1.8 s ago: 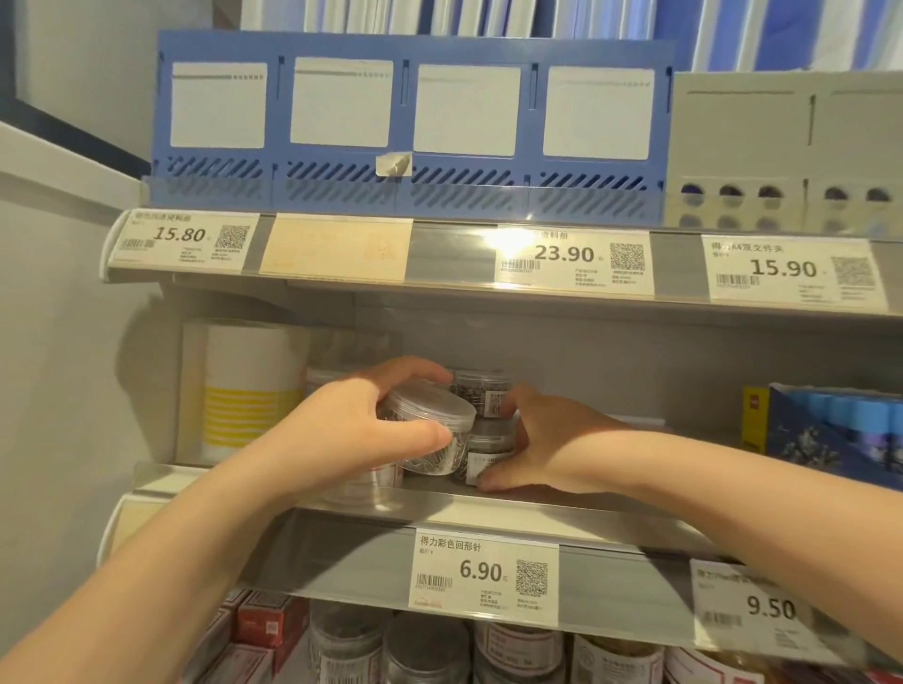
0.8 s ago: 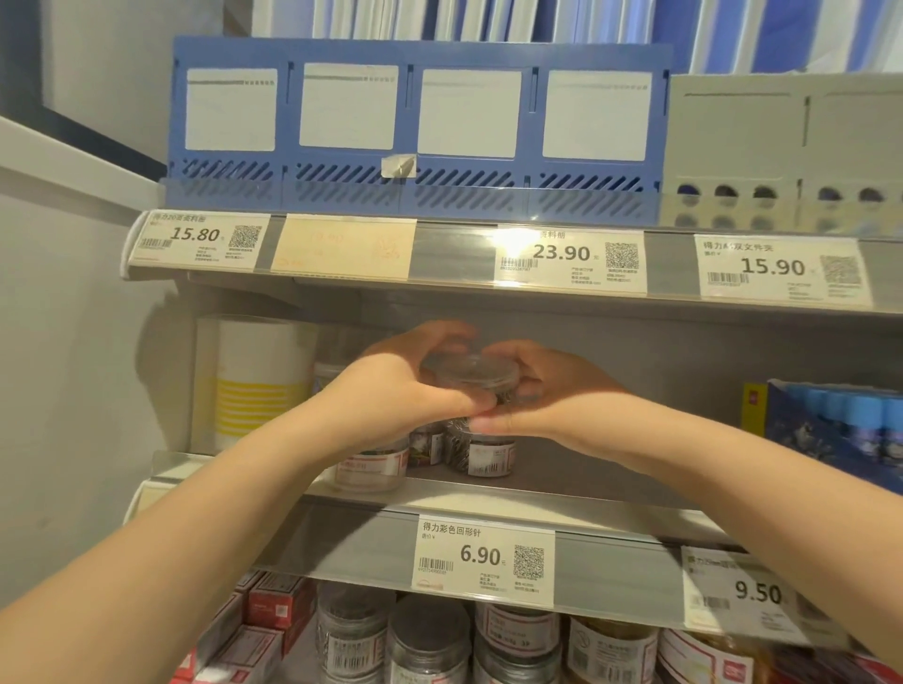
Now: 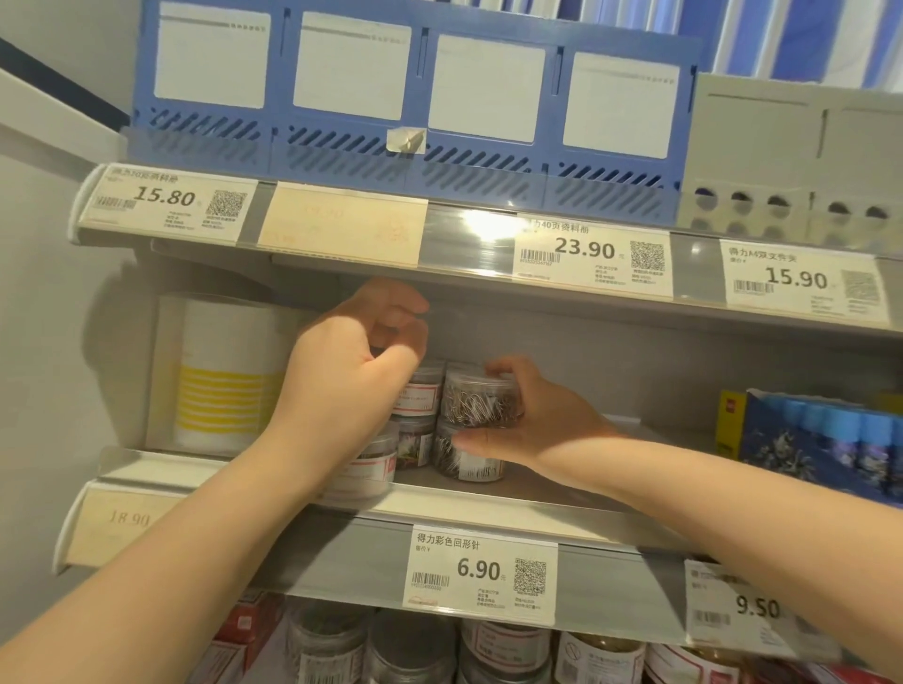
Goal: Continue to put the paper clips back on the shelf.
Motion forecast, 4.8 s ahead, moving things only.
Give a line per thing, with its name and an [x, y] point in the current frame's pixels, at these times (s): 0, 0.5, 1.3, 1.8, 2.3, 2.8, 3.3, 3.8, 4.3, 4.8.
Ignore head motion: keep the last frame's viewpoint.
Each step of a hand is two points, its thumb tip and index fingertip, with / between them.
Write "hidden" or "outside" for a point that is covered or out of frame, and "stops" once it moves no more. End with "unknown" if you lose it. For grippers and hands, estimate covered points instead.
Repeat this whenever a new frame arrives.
left hand: [412, 332]/[436, 314] [417, 337]/[437, 316] [418, 336]/[437, 315] [414, 337]/[430, 312] [413, 337]/[431, 312] [415, 340]/[435, 316] [445, 358]/[458, 328] [463, 381]/[476, 347] [463, 380]/[470, 326] [485, 389]/[448, 393]
right hand: [446, 432]/[478, 359] [450, 431]/[476, 362] [451, 429]/[487, 347] [446, 472]/[451, 421] [456, 464]/[443, 421] [456, 441]/[456, 415] [459, 448]/[448, 419] [461, 450]/[448, 424] [473, 454]/[468, 427] [568, 460]/[555, 388]

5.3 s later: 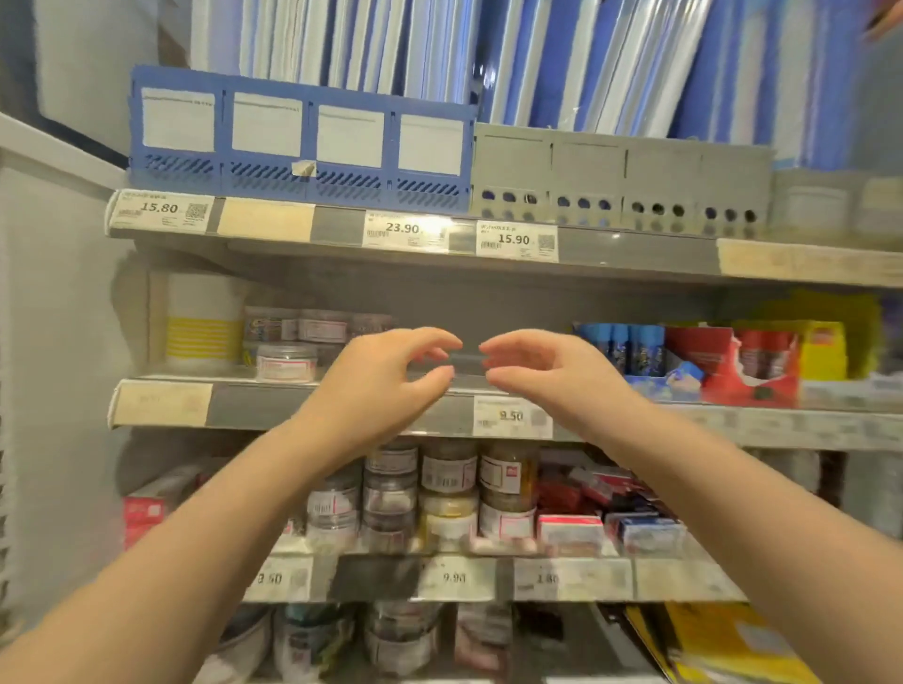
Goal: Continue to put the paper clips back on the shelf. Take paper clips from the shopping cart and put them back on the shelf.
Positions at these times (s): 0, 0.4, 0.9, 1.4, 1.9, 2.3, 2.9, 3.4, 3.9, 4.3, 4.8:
left hand: [453, 362]/[468, 335] outside unknown
right hand: [482, 374]/[471, 347] outside unknown

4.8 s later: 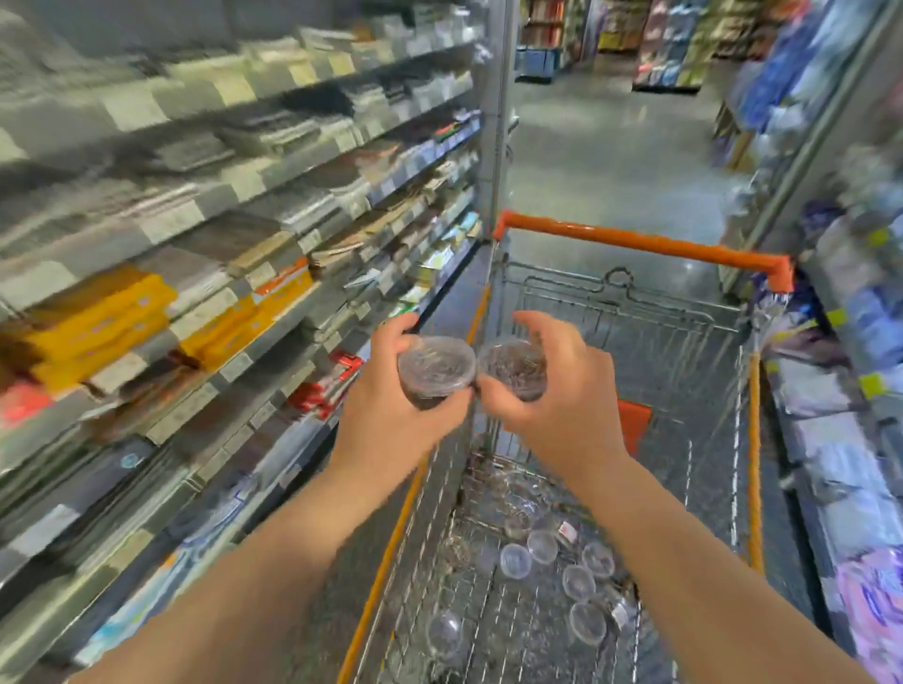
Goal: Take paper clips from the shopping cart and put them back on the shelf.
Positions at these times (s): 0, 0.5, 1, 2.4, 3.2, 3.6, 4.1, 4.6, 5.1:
clear jar of silver paper clips: [436, 369] outside hidden hidden hidden hidden hidden hidden hidden
clear jar of silver paper clips: [512, 371] outside hidden hidden hidden hidden hidden hidden hidden
left hand: [477, 391]/[425, 317] outside unknown
right hand: [475, 376]/[506, 320] outside unknown

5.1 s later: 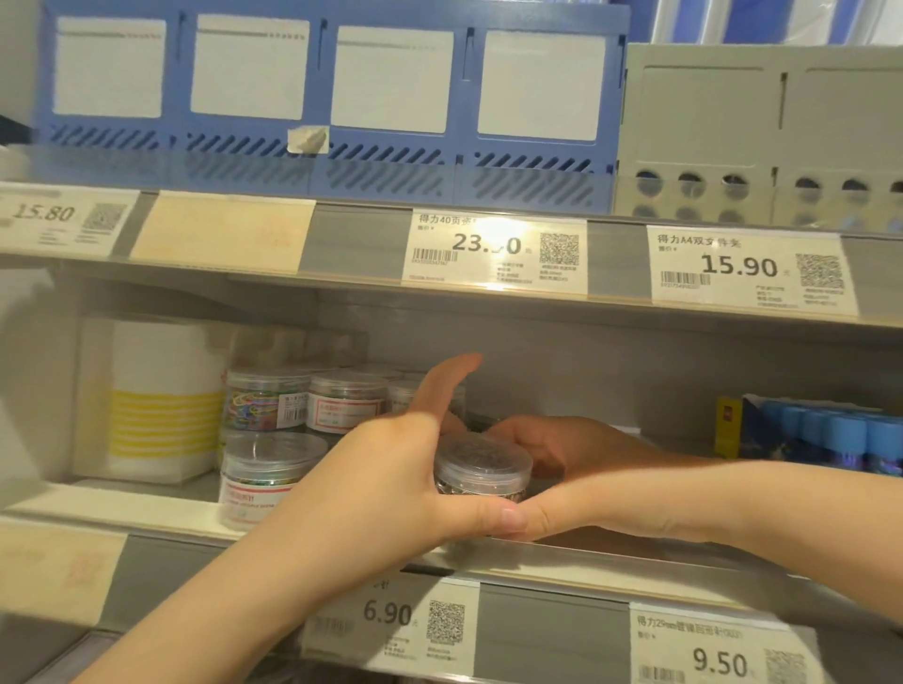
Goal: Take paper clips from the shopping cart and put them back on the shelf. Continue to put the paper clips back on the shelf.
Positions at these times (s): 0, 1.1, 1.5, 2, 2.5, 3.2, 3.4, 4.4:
clear jar of silver paper clips: [481, 479] [499, 394] [495, 396] [496, 399] [501, 405] [501, 405] [501, 405] hidden
left hand: [537, 526]/[496, 331] [512, 429]/[513, 328] [505, 433]/[503, 317] [503, 437]/[502, 328] [517, 402]/[515, 340] unknown
right hand: [491, 530]/[460, 460] [488, 415]/[493, 388] [484, 418]/[486, 390] [487, 419]/[492, 391] [498, 413]/[519, 350] unknown

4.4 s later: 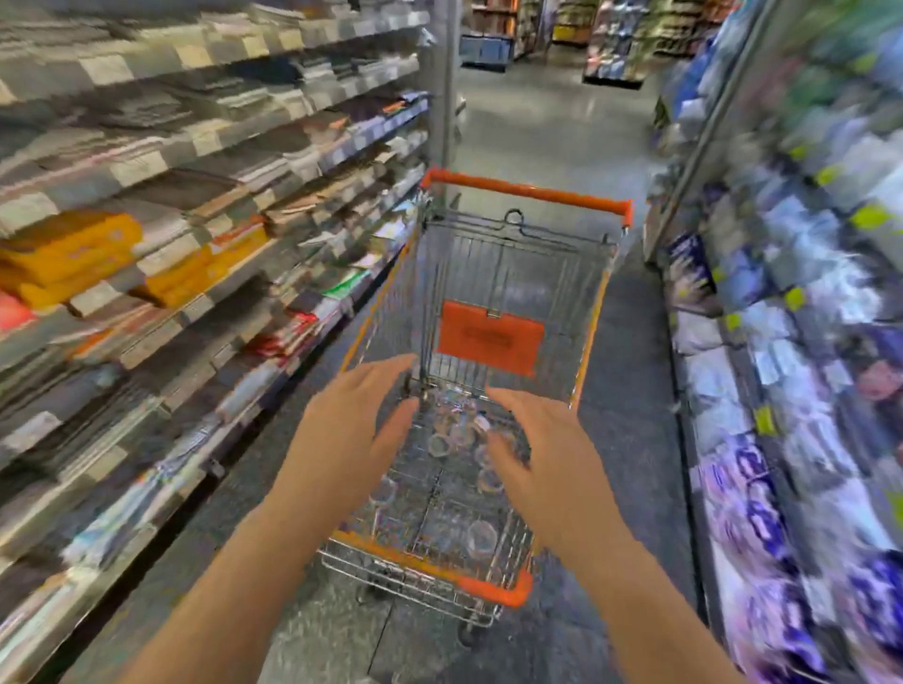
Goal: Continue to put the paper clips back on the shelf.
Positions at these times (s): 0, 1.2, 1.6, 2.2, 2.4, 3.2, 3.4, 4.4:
clear jar of silver paper clips: [439, 446] [439, 446] [444, 446] [473, 389] [479, 348] [374, 242] [146, 220] hidden
clear jar of silver paper clips: [490, 482] [490, 482] [486, 476] [494, 411] [506, 373] [448, 240] [221, 203] hidden
left hand: [416, 400]/[417, 353] [461, 463]/[452, 416] [451, 460]/[452, 429] [480, 404]/[476, 383] [490, 367]/[486, 346] [412, 264]/[378, 229] [195, 233]/[140, 186] unknown
right hand: [485, 431]/[479, 388] [468, 467]/[502, 450] [477, 481]/[498, 458] [477, 407]/[500, 396] [487, 372]/[508, 356] [401, 259]/[442, 196] [169, 232]/[202, 153] unknown

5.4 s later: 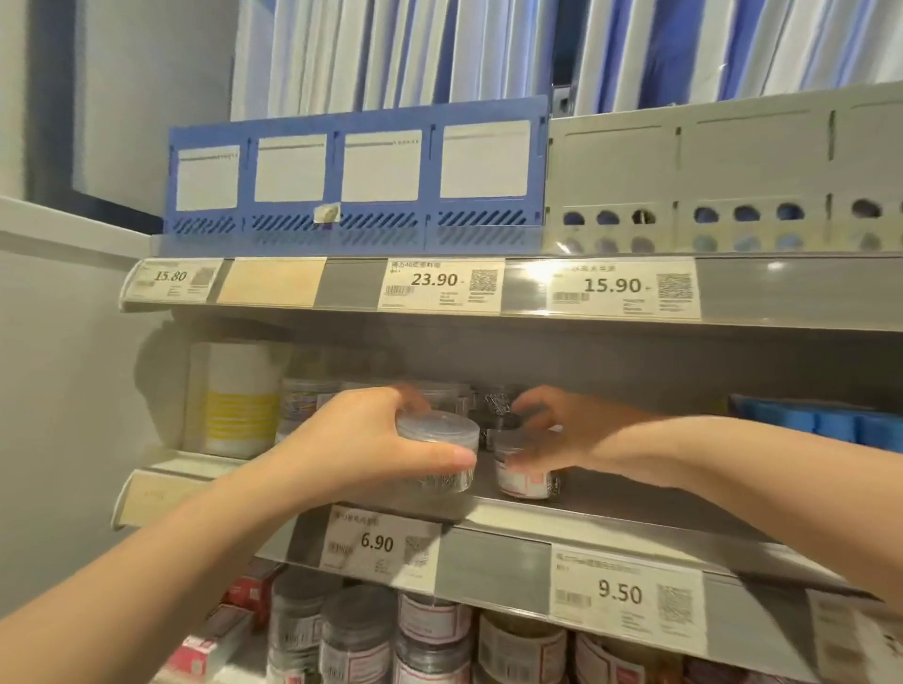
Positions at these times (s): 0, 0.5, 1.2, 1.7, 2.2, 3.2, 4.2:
clear jar of silver paper clips: [437, 451] [425, 444] [421, 440] [452, 425] [487, 403] [493, 409] [494, 414]
clear jar of silver paper clips: [526, 464] [507, 447] [509, 447] [501, 449] [492, 451] stops
left hand: [478, 450]/[440, 401] [471, 472]/[440, 406] [472, 472]/[443, 389] [501, 445]/[465, 389] [509, 420]/[472, 344] [442, 399]/[446, 363] [445, 411]/[458, 395]
right hand: [495, 465]/[500, 405] [501, 458]/[509, 406] [497, 447]/[513, 391] [490, 472]/[478, 396] [484, 450]/[490, 392] [482, 424]/[512, 379] [543, 446]/[546, 394]

